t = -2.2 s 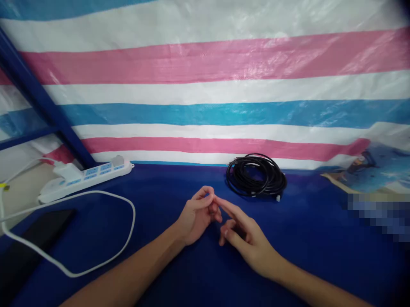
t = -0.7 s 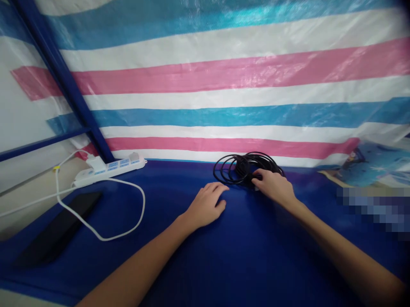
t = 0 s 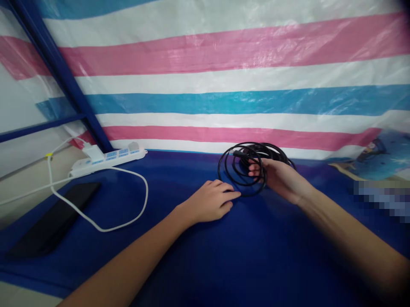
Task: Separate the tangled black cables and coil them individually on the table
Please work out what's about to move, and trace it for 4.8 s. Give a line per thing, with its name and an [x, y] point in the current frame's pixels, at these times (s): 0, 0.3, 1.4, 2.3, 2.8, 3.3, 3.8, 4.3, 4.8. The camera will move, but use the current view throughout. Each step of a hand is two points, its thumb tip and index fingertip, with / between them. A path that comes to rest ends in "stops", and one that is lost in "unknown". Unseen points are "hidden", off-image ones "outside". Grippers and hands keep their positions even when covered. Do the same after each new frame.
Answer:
black HDMI cable: [242, 169] [249, 173] [237, 189] outside [259, 92] [237, 92] [253, 174] [254, 129] [243, 104]
left hand: [233, 204]/[241, 198] [236, 202]/[245, 195] [224, 176]/[218, 184] outside [219, 19]/[237, 42] [197, 31]/[187, 86] [285, 118]/[263, 132] [252, 95]/[247, 101] [228, 84]/[226, 76]
right hand: [256, 161]/[251, 168] [260, 157]/[262, 163] [238, 199]/[226, 189] [271, 59]/outside [261, 135]/[244, 125] [255, 80]/[255, 82] [245, 128]/[235, 110] [261, 100]/[262, 109] [258, 93]/[250, 78]

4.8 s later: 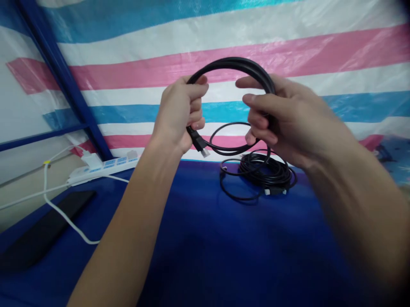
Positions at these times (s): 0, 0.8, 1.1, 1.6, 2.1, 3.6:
black HDMI cable: [231, 111] [212, 94] [237, 111] [240, 159] [247, 158] [241, 159]
left hand: [214, 92]/[210, 85] [181, 90]/[172, 100] [222, 96]/[213, 91] [275, 122]/[269, 125] [243, 152]/[249, 143] [229, 125]/[240, 124]
right hand: [241, 99]/[234, 86] [268, 59]/[239, 87] [241, 106]/[237, 106] [239, 139]/[260, 145] [254, 137]/[245, 142] [243, 136]/[261, 143]

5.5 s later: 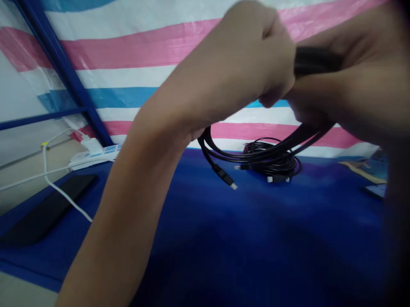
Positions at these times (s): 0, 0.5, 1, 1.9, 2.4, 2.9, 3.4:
black HDMI cable: hidden hidden [203, 52] hidden [233, 126] [162, 158] [166, 158]
left hand: [260, 90]/[298, 70] [242, 101]/[251, 87] [176, 60]/[157, 61] [268, 88]/[276, 87] [234, 137]/[234, 133] [187, 158]/[180, 154] [173, 151]/[170, 151]
right hand: [283, 99]/[309, 89] [254, 106]/[257, 109] [283, 61]/[246, 53] unknown

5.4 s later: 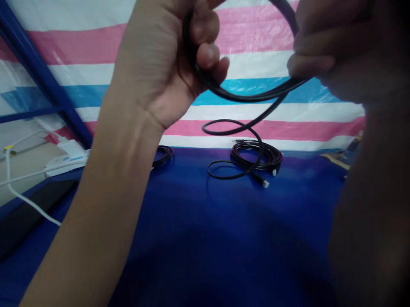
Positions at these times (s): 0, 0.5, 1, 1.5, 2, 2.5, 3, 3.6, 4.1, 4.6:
left hand: outside outside [268, 24]/[229, 71] [225, 90]/[222, 98] [202, 69]/[199, 70] outside/[148, 10] outside/[181, 14] outside/[205, 27] unknown

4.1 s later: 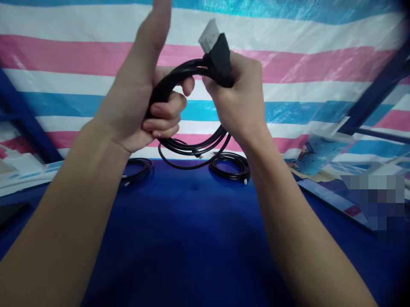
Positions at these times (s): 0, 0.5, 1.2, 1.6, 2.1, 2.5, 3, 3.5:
black HDMI cable: [191, 109] [182, 86] [184, 122] [185, 98] [181, 104] [187, 64] [190, 132] [152, 156]
left hand: outside/[198, 95] [133, 29]/[157, 65] [182, 96]/[171, 98] [176, 77]/[153, 83] [166, 64]/[143, 79] [155, 52]/[141, 78] [216, 101]/[186, 109] [158, 158]/[157, 164]
right hand: [215, 83]/[218, 86] [203, 77]/[193, 74] [187, 105]/[189, 108] [194, 94]/[190, 91] [204, 67]/[189, 79] [197, 51]/[197, 58] [196, 121]/[206, 127] [164, 152]/[161, 157]

